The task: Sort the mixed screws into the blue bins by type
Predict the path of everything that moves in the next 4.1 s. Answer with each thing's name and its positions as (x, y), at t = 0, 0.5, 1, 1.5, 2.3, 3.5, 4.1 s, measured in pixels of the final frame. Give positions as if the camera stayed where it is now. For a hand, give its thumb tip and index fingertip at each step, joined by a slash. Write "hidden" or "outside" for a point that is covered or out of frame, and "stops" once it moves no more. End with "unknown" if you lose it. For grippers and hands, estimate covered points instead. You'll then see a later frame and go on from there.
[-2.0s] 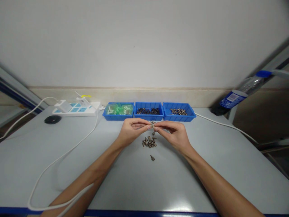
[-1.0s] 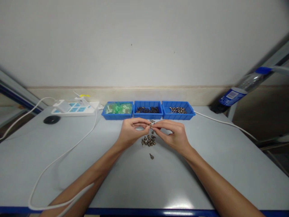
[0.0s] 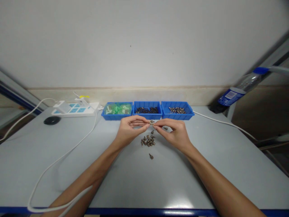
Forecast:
left hand: (150, 125)/(147, 122) (150, 127)/(149, 124) (150, 128)/(150, 124) (151, 127)/(151, 123) (153, 129)/(151, 125) (153, 132)/(151, 128) (152, 127)/(150, 124)
right hand: (156, 126)/(153, 126) (154, 128)/(154, 125) (154, 127)/(154, 127) (155, 127)/(153, 125) (153, 129)/(153, 127) stops

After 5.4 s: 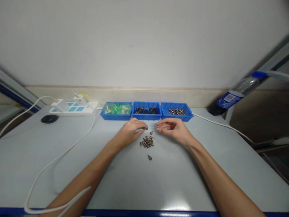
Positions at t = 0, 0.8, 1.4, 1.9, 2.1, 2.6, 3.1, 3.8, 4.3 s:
small metal screw: (145, 128) (170, 110) hidden hidden hidden hidden hidden hidden hidden
small metal screw: hidden (145, 128) (149, 126) (170, 113) hidden hidden hidden hidden hidden
small metal screw: hidden hidden hidden hidden (145, 128) (147, 128) (151, 127) hidden hidden
small metal screw: (151, 133) (151, 133) (151, 133) (151, 133) (151, 133) (151, 133) (151, 133) (146, 127) (150, 126)
left hand: (145, 130)/(149, 128) (143, 129)/(144, 129) (147, 128)/(148, 124) (146, 131)/(147, 130) (144, 129)/(145, 129) (146, 129)/(145, 127) (150, 128)/(145, 123) (145, 128)/(148, 129) (150, 128)/(146, 119)
right hand: (158, 131)/(157, 126) (172, 112)/(172, 109) (151, 131)/(150, 126) (171, 113)/(170, 110) (169, 114)/(168, 112) (153, 128)/(151, 124) (154, 129)/(153, 126) (167, 115)/(167, 111) (152, 129)/(151, 125)

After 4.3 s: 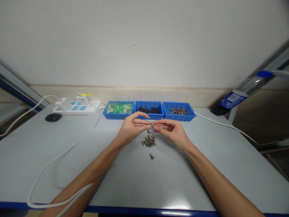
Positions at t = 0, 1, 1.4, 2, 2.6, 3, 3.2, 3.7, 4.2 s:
pile of metal screws: (149, 141) (149, 141) (149, 141) (149, 141) (149, 142) (147, 137) (148, 130) (150, 129) (150, 131)
long metal screw: (152, 157) (152, 157) (152, 157) (152, 157) (152, 151) hidden hidden hidden hidden
small metal screw: (148, 131) (149, 127) (153, 125) hidden hidden hidden hidden hidden hidden
left hand: (152, 127)/(148, 118) (148, 128)/(150, 129) (153, 127)/(150, 121) (147, 152)/(149, 138) (139, 138)/(139, 139) (137, 131)/(135, 134) (138, 131)/(139, 132) (139, 129)/(140, 130) (152, 127)/(148, 123)
right hand: (155, 129)/(153, 124) (170, 115)/(167, 114) (155, 128)/(154, 124) (157, 124)/(156, 119) (145, 162)/(143, 138) (141, 143)/(144, 136) (142, 135)/(145, 133) (151, 134)/(152, 124) (153, 131)/(150, 127)

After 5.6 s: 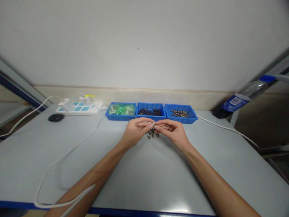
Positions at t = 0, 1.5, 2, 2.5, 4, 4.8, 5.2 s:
left hand: (154, 126)/(154, 123) (142, 123)/(140, 127) (141, 124)/(142, 126) (141, 124)/(143, 125) (142, 123)/(143, 124) (141, 117)/(143, 115) (146, 133)/(150, 133)
right hand: (155, 129)/(155, 124) (145, 115)/(142, 113) (149, 114)/(144, 113) (149, 115)/(145, 113) (149, 114)/(149, 115) (171, 109)/(171, 108) (175, 115)/(173, 113)

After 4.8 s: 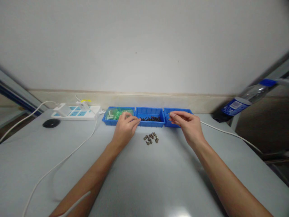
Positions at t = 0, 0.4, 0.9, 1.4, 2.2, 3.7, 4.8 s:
small metal screw: hidden (147, 138) (152, 135) (173, 119) hidden hidden hidden
left hand: (139, 122)/(142, 120) (145, 139)/(149, 139) (149, 135)/(149, 134) (145, 137)/(149, 138) (152, 135)/(150, 133) (152, 138)/(154, 135) (151, 134)/(152, 125)
right hand: (171, 114)/(171, 113) (174, 121)/(173, 118) (155, 137)/(153, 131) (175, 120)/(178, 115) (154, 136)/(153, 133) (162, 127)/(162, 124) (155, 134)/(155, 131)

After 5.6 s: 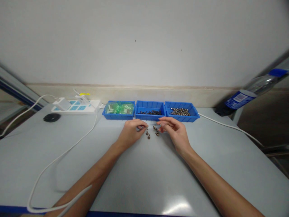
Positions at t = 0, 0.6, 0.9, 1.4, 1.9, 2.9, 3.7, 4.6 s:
left hand: (146, 128)/(149, 128) (150, 131)/(150, 125) (146, 131)/(151, 129) (148, 126)/(151, 123) (152, 128)/(149, 122) (153, 129)/(150, 118) (152, 132)/(156, 130) (150, 133)/(157, 130)
right hand: (161, 124)/(160, 120) (153, 133)/(152, 130) (174, 116)/(171, 112) (163, 121)/(161, 119) (155, 131)/(153, 126) (155, 132)/(153, 127) (168, 119)/(165, 117) (175, 116)/(173, 109)

